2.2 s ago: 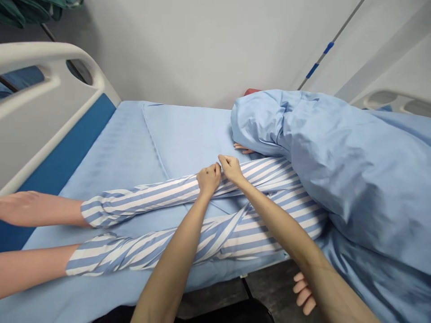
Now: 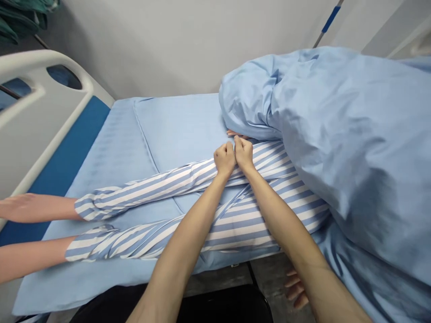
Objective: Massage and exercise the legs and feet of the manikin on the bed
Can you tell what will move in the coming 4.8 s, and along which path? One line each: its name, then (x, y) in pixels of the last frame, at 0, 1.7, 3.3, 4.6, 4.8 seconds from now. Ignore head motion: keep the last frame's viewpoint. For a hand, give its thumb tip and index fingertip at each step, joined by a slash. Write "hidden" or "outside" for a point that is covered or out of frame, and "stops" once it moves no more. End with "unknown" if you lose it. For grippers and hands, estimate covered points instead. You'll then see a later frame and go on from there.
left hand: (228, 141)/(234, 153) (64, 222)/(72, 237) unknown
right hand: (235, 134)/(237, 150) (253, 140)/(252, 147) (43, 280)/(70, 285) (68, 270)/(84, 281) (56, 274)/(79, 283)

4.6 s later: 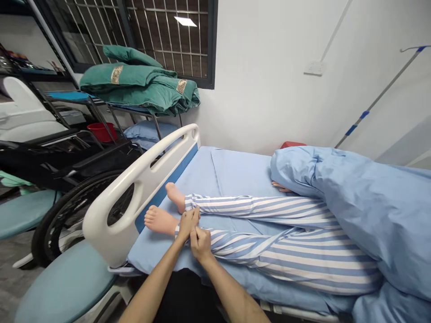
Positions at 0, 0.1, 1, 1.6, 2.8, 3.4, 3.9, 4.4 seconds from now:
right hand: (192, 229)/(192, 242) (194, 226)/(195, 240) (213, 229)/(217, 242) (227, 216)/(232, 231) (258, 221)/(261, 236) (265, 238)/(268, 253) (272, 244)/(275, 260) (290, 207)/(293, 223)

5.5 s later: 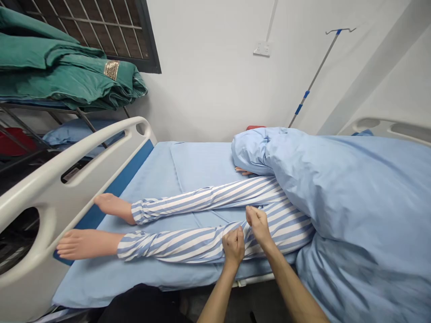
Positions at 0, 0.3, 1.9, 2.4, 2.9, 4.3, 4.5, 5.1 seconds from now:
left hand: (238, 227)/(242, 242) (240, 239)/(246, 253) (217, 236)/(218, 257) (212, 205)/(208, 219) (211, 224)/(207, 241) (238, 240)/(238, 250) (236, 243)/(238, 255) (251, 215)/(252, 228)
right hand: (247, 205)/(251, 221) (227, 200)/(234, 214) (215, 221)/(223, 235) (222, 222)/(228, 236) (216, 199)/(224, 213) (243, 197)/(248, 214) (248, 214)/(250, 229) (265, 222)/(260, 238)

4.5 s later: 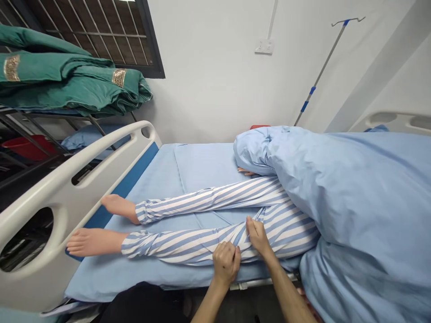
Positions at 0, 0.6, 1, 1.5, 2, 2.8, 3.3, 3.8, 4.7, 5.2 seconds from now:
left hand: (235, 245)/(237, 256) (251, 216)/(253, 230) (259, 232)/(262, 246) (260, 217)/(261, 235) (266, 223)/(266, 238) (276, 231)/(277, 249) (286, 235)/(289, 249) (288, 247)/(289, 260) (149, 218)/(145, 233) (149, 226)/(144, 240)
right hand: (247, 215)/(250, 230) (265, 224)/(260, 240) (278, 204)/(277, 222) (272, 244)/(268, 257) (283, 232)/(279, 247) (292, 243)/(285, 253) (299, 232)/(296, 249) (288, 225)/(288, 240) (275, 239)/(280, 253) (124, 247)/(141, 258)

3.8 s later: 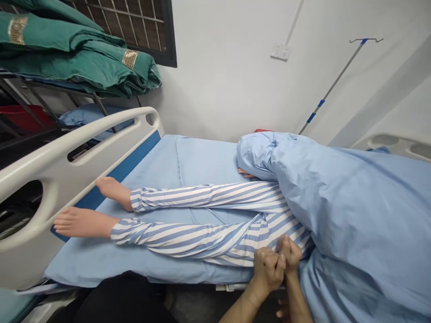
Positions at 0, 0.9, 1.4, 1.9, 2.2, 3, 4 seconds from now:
left hand: (282, 255)/(282, 269) (144, 208)/(137, 222) (143, 216)/(135, 230) (139, 236)/(135, 243) (113, 236)/(101, 252) (134, 224)/(133, 238) (149, 217)/(153, 217)
right hand: (285, 233)/(282, 249) (271, 246)/(273, 260) (115, 235)/(131, 249) (120, 209)/(128, 224) (116, 234)/(124, 245) (114, 210)/(125, 226) (133, 235)/(141, 248)

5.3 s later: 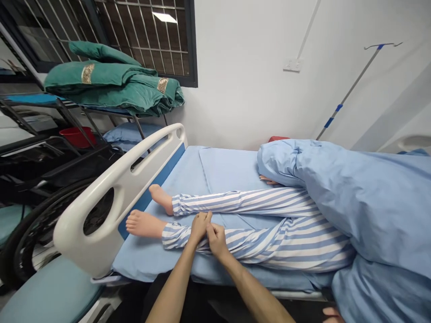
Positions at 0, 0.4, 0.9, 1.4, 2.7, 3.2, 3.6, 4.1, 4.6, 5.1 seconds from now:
right hand: (209, 224)/(212, 237) (210, 205)/(216, 217) (214, 228)/(219, 241) (217, 216)/(224, 228) (232, 219)/(235, 234) (235, 219)/(240, 232) (240, 228)/(244, 243) (254, 232)/(262, 249) (255, 222)/(259, 237) (271, 246)/(271, 264)

